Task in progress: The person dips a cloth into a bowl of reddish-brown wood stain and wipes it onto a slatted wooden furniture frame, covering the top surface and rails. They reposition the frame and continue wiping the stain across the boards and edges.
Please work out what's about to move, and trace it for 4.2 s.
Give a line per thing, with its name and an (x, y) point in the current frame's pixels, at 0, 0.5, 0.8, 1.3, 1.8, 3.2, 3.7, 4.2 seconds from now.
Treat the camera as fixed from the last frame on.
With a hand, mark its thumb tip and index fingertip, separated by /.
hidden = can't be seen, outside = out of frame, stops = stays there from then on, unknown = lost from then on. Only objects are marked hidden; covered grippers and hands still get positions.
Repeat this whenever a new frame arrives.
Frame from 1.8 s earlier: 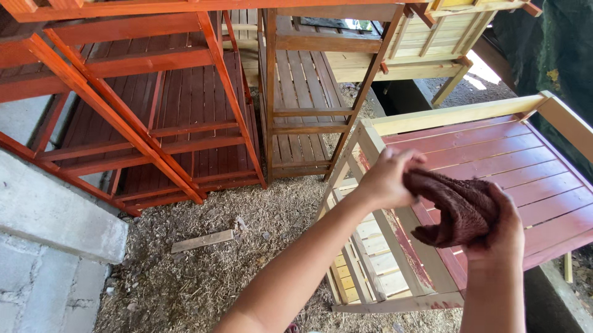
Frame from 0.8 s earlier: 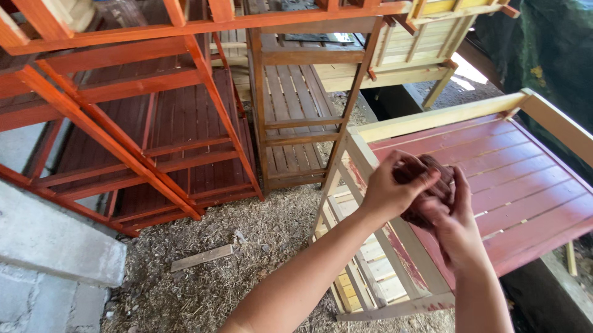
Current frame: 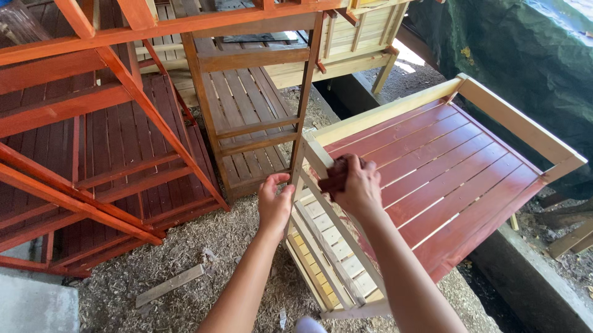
reddish-brown stained cloth: (339, 176) (309, 145) (340, 183) (319, 158) (349, 200) (404, 280) outside (431, 330)
left hand: (292, 187)/(288, 179) (293, 180)/(289, 174) (293, 162)/(291, 156) (296, 139)/(310, 150) (323, 165)/(326, 149) (351, 212)/(359, 199) (404, 256)/(421, 242) (386, 241)/(397, 225)
right hand: (332, 196)/(348, 158) (304, 160)/(311, 134) (324, 204)/(339, 168) (305, 172)/(324, 142) (334, 222)/(350, 183) (379, 296)/(403, 256) outside outside/(436, 322)

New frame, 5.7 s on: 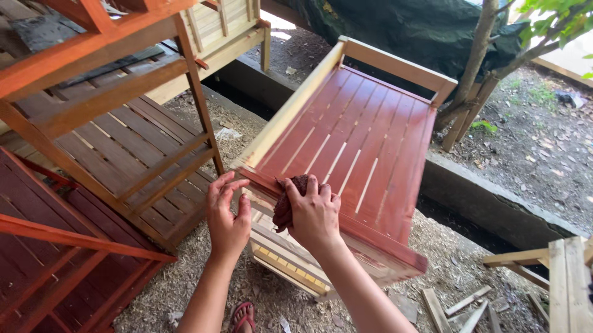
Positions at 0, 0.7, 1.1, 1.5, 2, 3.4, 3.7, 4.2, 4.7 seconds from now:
reddish-brown stained cloth: (292, 201) (283, 160) (238, 162) (244, 151) (245, 149) (260, 183) (324, 222) (427, 286) (435, 272)
left hand: (246, 197)/(247, 183) (202, 174)/(206, 163) (185, 176)/(189, 165) (192, 182)/(197, 170) (187, 180)/(191, 169) (236, 167)/(242, 155) (287, 185)/(293, 173) (368, 232)/(378, 223) (418, 303)/(421, 231)
right hand: (293, 224)/(288, 179) (275, 157)/(280, 139) (233, 178)/(230, 148) (247, 159)/(243, 131) (249, 152)/(243, 129) (261, 203)/(260, 174) (323, 240)/(324, 211) (417, 302)/(431, 273) (428, 277)/(450, 252)

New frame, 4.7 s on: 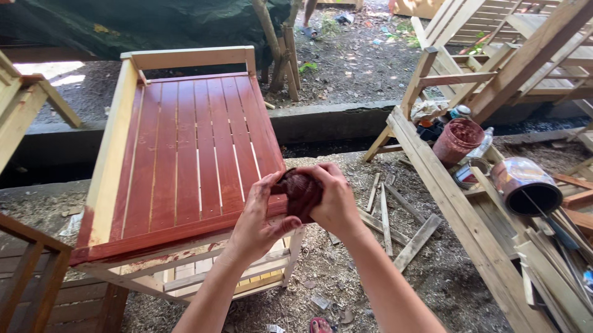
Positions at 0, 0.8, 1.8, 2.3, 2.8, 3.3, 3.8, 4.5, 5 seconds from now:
reddish-brown stained cloth: (300, 193) (284, 198) (310, 177) (299, 189) (315, 187) (286, 186) (271, 187) (270, 190) (279, 184)
left hand: (301, 223)/(275, 172) (283, 184)/(277, 167) (270, 184)/(266, 179) (276, 173)/(270, 171) (281, 176)/(273, 174) (268, 164)/(289, 177) (256, 161)/(268, 164) (245, 159)/(254, 158) (250, 168)/(255, 160)
right hand: (301, 200)/(300, 172) (306, 193)/(305, 176) (331, 144)/(335, 147) (315, 154)/(306, 155) (334, 150)/(323, 151) (294, 157)/(290, 152) (274, 162)/(272, 157) (288, 169)/(264, 170) (282, 164)/(277, 155)

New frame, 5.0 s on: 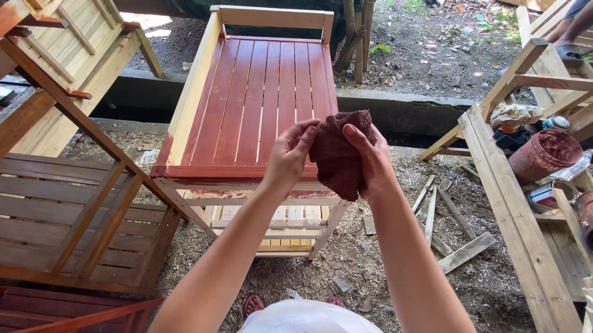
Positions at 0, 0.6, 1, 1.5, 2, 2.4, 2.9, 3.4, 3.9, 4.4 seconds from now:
reddish-brown stained cloth: (340, 153) (359, 158) (368, 146) (290, 159) (157, 166) (150, 166) (234, 168) (332, 172) (326, 175) (329, 171)
left hand: (314, 132)/(319, 126) (343, 151)/(343, 139) (304, 161)/(299, 146) (222, 156)/(221, 144) (133, 184)/(128, 170) (139, 180)/(136, 168) (191, 168)/(189, 155) (304, 182)/(303, 162) (317, 196)/(299, 165) (302, 207)/(287, 175)
right hand: (351, 130)/(344, 123) (365, 149)/(368, 138) (349, 152)/(368, 134) (282, 171)/(295, 148) (157, 175)/(155, 149) (155, 179)/(147, 161) (245, 181)/(237, 158) (341, 188)/(334, 163) stops

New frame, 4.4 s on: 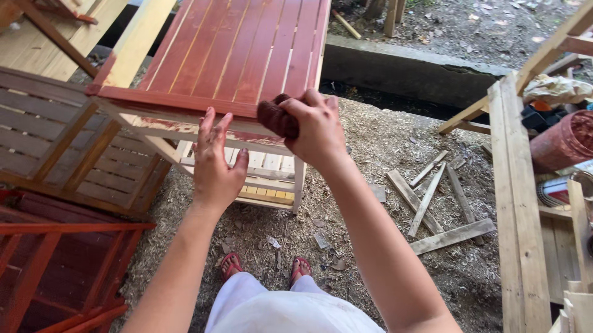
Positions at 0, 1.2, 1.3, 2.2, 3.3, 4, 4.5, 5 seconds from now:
reddish-brown stained cloth: (279, 117) (174, 99) (151, 97) (210, 118) (153, 129) (255, 149) (132, 116) (169, 128)
left hand: (246, 152)/(229, 114) (97, 131)/(83, 106) (89, 131)/(74, 105) (72, 131)/(64, 115) (86, 123)/(82, 109) (106, 120)/(105, 107) (53, 142)/(50, 129) (89, 127)/(87, 114)
right hand: (292, 137)/(282, 107) (181, 110)/(174, 88) (155, 106)/(149, 89) (209, 137)/(191, 128) (146, 139)/(136, 139) (254, 163)/(239, 158) (122, 131)/(106, 123) (173, 141)/(161, 138)

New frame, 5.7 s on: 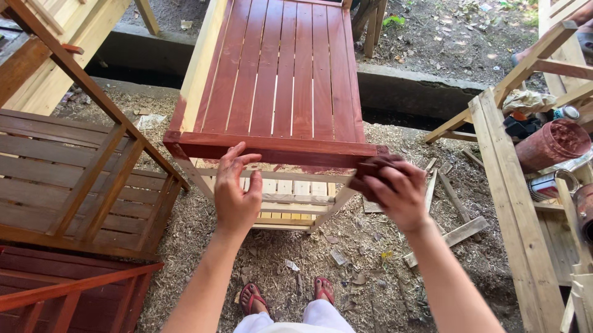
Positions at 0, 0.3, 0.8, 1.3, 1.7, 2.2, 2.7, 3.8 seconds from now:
reddish-brown stained cloth: (373, 178) (252, 163) (382, 181) (296, 170) (380, 182) (350, 194) (349, 193) (350, 165)
left hand: (255, 175)/(258, 162) (221, 182)/(223, 168) (267, 174)/(269, 161) (248, 185)/(249, 172) (271, 178)/(272, 166) (269, 184)/(270, 172) (269, 190)/(268, 178) (224, 202)/(223, 189)
right hand: (360, 183)/(369, 179) (246, 184)/(239, 179) (375, 190)/(377, 185) (288, 182)/(286, 181) (373, 195)/(372, 191) (346, 202)/(344, 196) (344, 200)/(343, 193) (328, 166)/(339, 167)

